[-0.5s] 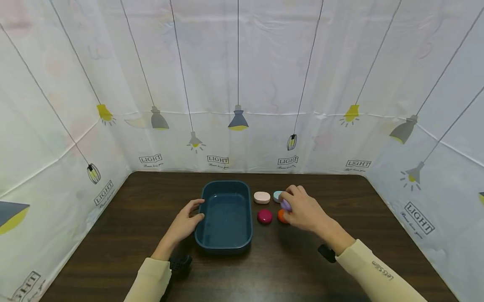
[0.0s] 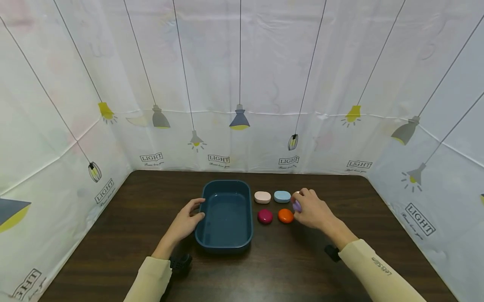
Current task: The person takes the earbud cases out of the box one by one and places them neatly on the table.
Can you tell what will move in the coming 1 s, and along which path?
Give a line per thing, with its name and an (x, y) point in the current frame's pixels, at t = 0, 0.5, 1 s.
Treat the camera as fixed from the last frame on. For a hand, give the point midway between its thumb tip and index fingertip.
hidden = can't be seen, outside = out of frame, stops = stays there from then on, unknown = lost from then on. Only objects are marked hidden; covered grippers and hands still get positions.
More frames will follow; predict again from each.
purple earbud case: (298, 206) (302, 214) (302, 215)

